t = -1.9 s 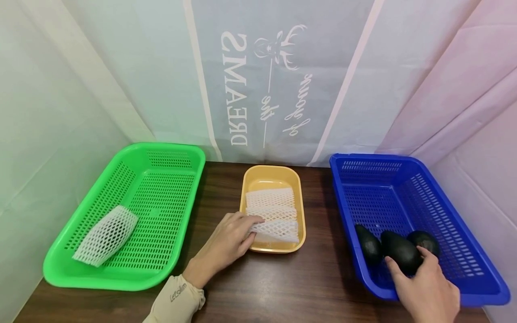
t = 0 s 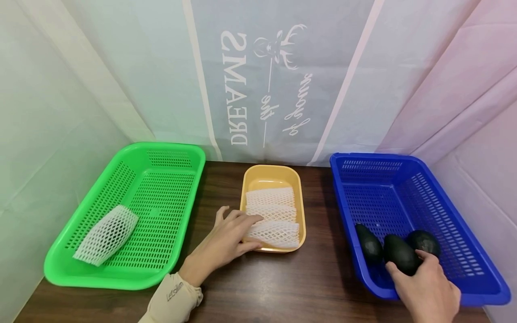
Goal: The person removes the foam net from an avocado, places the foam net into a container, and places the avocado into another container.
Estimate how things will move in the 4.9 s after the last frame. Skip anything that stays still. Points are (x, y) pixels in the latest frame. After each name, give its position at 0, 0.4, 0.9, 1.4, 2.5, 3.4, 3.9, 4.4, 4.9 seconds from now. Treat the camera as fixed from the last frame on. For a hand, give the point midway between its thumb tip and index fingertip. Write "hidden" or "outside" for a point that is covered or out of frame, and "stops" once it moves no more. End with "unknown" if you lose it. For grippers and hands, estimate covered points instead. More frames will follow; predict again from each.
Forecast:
left hand: (265, 235) (264, 234) (261, 234) (260, 233) (237, 223) (208, 219) (194, 218) (172, 208) (159, 194)
right hand: (412, 260) (409, 256) (406, 255) (406, 252) (367, 248) (359, 249) stops

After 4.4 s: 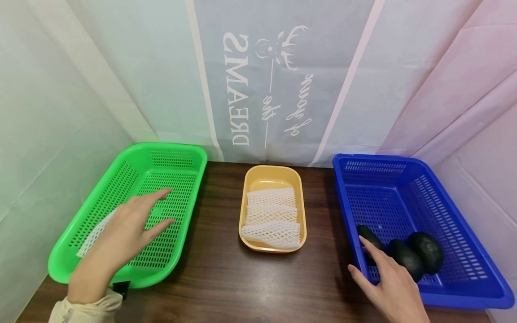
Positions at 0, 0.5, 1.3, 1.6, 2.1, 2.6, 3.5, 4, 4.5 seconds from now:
white foam net sleeve: (97, 233) (97, 233) (97, 233) (97, 233) (97, 233) (97, 233) (118, 232) stops
left hand: (173, 208) (160, 194) (152, 194) (151, 199) (146, 207) (134, 211) (126, 223) (122, 230) (123, 227)

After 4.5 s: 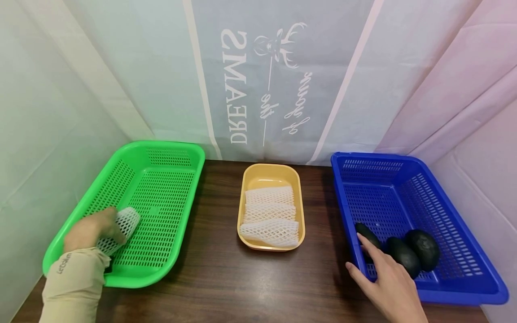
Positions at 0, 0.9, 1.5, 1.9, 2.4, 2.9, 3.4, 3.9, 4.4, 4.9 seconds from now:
white foam net sleeve: (115, 233) (121, 229) (127, 224) (138, 215) (147, 204) (155, 199) (163, 199) (177, 206) (204, 225) (223, 246)
dark green avocado: (114, 234) (120, 229) (127, 223) (137, 214) (146, 204) (153, 200) (160, 200) (175, 207) (201, 226) (220, 247)
left hand: (120, 227) (126, 223) (135, 217) (146, 212) (154, 203) (161, 198) (169, 200) (184, 208) (207, 227) (228, 246)

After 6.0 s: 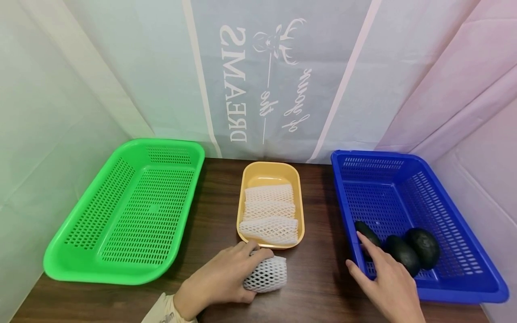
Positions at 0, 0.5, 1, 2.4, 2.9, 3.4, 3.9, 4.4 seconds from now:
dark green avocado: (258, 275) (262, 280) (264, 282) (258, 276) (258, 277) (260, 277) (264, 277) (272, 279)
right hand: (357, 249) (357, 249) (357, 249) (329, 261) (300, 269) (287, 276) (282, 280) (276, 282)

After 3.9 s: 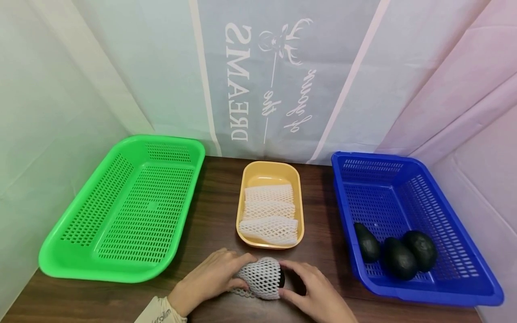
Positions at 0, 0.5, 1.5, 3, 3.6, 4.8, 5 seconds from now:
white foam net sleeve: (257, 277) (259, 278) (255, 272) (236, 221) (242, 209) (269, 190) (272, 188)
dark green avocado: (263, 277) (271, 279) (285, 279) (365, 242) (394, 239) stops
left hand: (256, 280) (257, 280) (247, 270) (223, 219) (231, 210) (261, 189) (265, 186)
right hand: (281, 280) (275, 282) (284, 279) (374, 247) (408, 241) (411, 247) (412, 247)

